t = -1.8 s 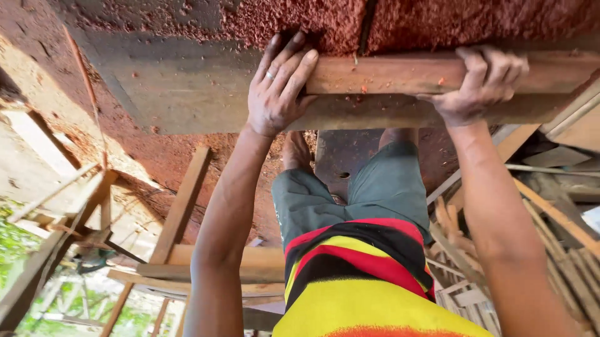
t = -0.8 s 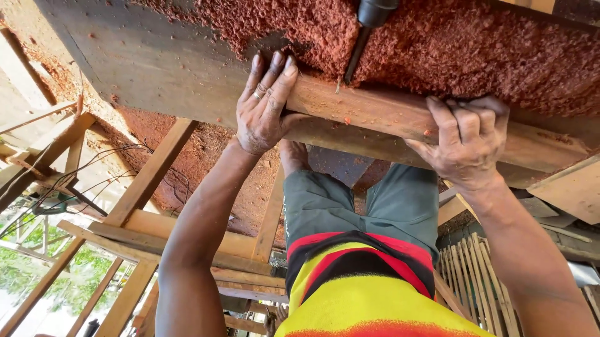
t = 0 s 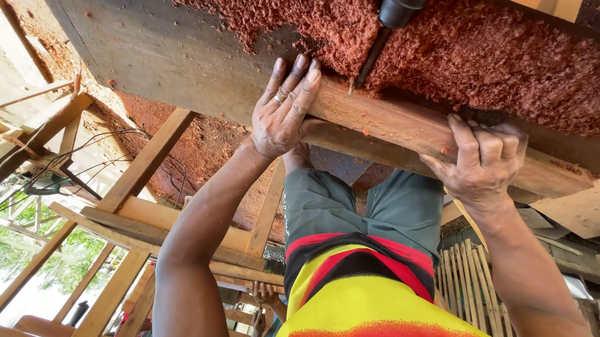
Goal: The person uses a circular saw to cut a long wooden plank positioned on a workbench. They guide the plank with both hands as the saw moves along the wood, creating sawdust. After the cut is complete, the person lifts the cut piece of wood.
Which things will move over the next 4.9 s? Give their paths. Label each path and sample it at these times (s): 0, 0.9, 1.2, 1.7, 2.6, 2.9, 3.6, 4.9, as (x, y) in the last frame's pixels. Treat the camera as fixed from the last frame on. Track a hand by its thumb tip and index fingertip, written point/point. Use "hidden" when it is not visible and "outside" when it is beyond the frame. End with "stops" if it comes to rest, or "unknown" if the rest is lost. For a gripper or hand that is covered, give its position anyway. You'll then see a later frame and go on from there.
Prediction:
reddish-brown wooden plank: (441, 137) (445, 143) (442, 137) (433, 130) (432, 134) (440, 137) (452, 138) (420, 121)
left hand: (327, 126)/(316, 75) (341, 119)/(335, 83) (304, 77)/(332, 71) (297, 73)/(316, 63) (320, 122)/(313, 82) (330, 122)/(324, 86) (327, 98)/(337, 90) (307, 86)/(309, 76)
right hand: (418, 154)/(458, 116) (423, 140)/(436, 136) (414, 144)/(427, 126) (405, 143)/(411, 116) (408, 130)/(417, 121) (415, 139)/(424, 125) (425, 141)/(433, 131) (401, 136)/(406, 120)

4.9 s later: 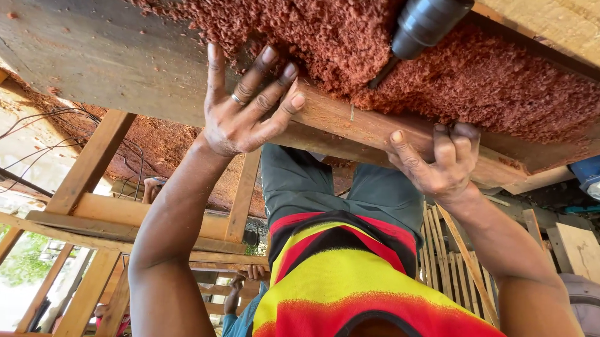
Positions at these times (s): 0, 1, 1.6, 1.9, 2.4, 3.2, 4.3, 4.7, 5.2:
reddish-brown wooden plank: (411, 140) (428, 150) (434, 151) (433, 148) (421, 142) (420, 140) (441, 148) (426, 142) (423, 142)
left hand: (298, 102)/(302, 95) (320, 112)/(328, 110) (327, 117)/(335, 113) (318, 114)/(331, 110) (302, 105)/(315, 99) (295, 104)/(301, 99) (320, 117)/(332, 111) (302, 107)/(309, 101) (297, 115)/(294, 101)
right hand: (387, 145)/(395, 135) (402, 151)/(415, 141) (409, 153)/(419, 144) (407, 151)/(416, 144) (395, 151)/(404, 139) (393, 141)/(398, 136) (409, 152)/(417, 142) (398, 149)/(402, 137) (396, 147)/(393, 132)

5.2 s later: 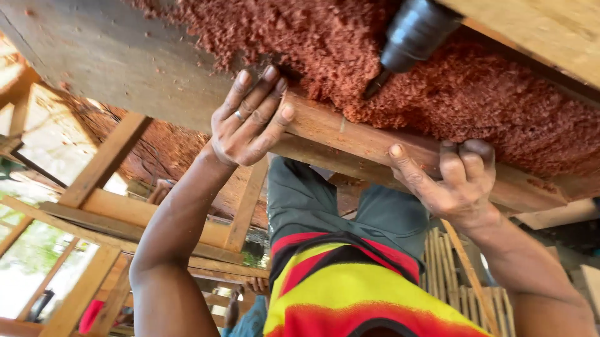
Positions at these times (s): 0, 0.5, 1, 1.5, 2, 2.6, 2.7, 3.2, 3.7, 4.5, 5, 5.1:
reddish-brown wooden plank: (422, 155) (419, 167) (428, 170) (406, 153) (424, 154) (455, 162) (456, 162) (430, 153) (433, 159) (441, 168) (419, 157) (416, 159)
left hand: (291, 118)/(288, 103) (310, 117)/(322, 112) (322, 119)/(331, 116) (287, 102)/(295, 95) (292, 113)/(298, 106) (323, 126)/(328, 119) (315, 124)/(326, 117) (288, 110)/(295, 104) (295, 113)/(301, 106) (325, 118)/(333, 116) (300, 104)/(309, 99) (299, 102)/(303, 97)
right hand: (395, 159)/(392, 144) (398, 171)/(411, 157) (400, 168)/(411, 162) (384, 162)/(390, 151) (398, 161)/(406, 149) (424, 167)/(423, 157) (422, 165)/(420, 156) (404, 154)/(399, 148) (403, 161)/(408, 149) (408, 172)/(416, 159) (388, 169)/(395, 154) (387, 166)/(392, 153)

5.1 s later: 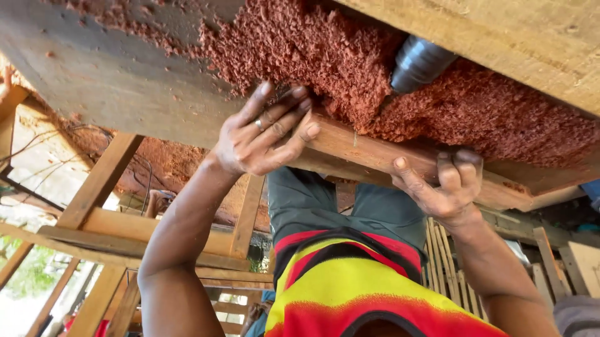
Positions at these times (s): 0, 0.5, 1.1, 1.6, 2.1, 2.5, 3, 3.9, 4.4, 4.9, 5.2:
reddish-brown wooden plank: (422, 166) (416, 165) (447, 169) (431, 161) (418, 164) (439, 170) (440, 169) (420, 162) (417, 196) (592, 223) outside
left hand: (310, 123)/(316, 121) (306, 126)/(314, 123) (335, 136)/(342, 133) (295, 137)/(327, 128) (296, 126)/(310, 121) (329, 133)/(338, 134) (313, 132)/(328, 128) (315, 151)/(307, 126) (249, 205)/(213, 187) (223, 201)/(217, 186) (217, 203)/(202, 180)
right hand: (392, 171)/(397, 160) (393, 170)/(400, 158) (413, 175)/(419, 164) (398, 167)/(407, 157) (392, 167)/(394, 154) (408, 170)/(416, 163) (402, 167)/(405, 158) (396, 158)/(418, 143) (415, 206)/(424, 182) outside outside

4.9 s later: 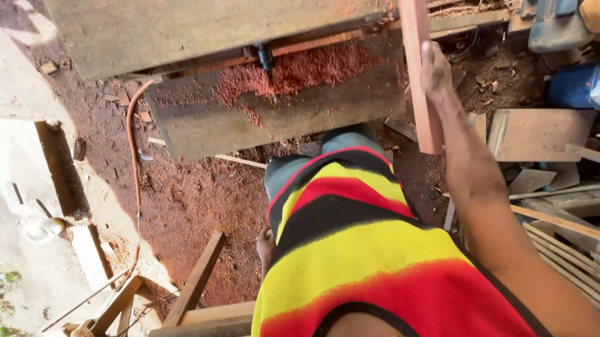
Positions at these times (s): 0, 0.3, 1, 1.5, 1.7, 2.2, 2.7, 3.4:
reddish-brown wooden plank: (420, 61) (466, 67) (473, 85) (412, 142) (407, 177) (412, 194) (393, 194) (390, 190)
left hand: (276, 228)/(270, 223) (269, 193)/(258, 188) (270, 198)/(261, 193) (273, 181)/(279, 142) (305, 193)/(301, 150) (320, 222)/(316, 200) (311, 216)/(303, 203) (310, 207)/(302, 191)
right hand: (426, 39)/(427, 35) (479, 46)/(468, 48) (485, 63)/(467, 75) (399, 149)/(430, 122) (408, 174)/(408, 161) (408, 180)/(405, 174) (390, 175)/(384, 175) (367, 195)/(371, 169)

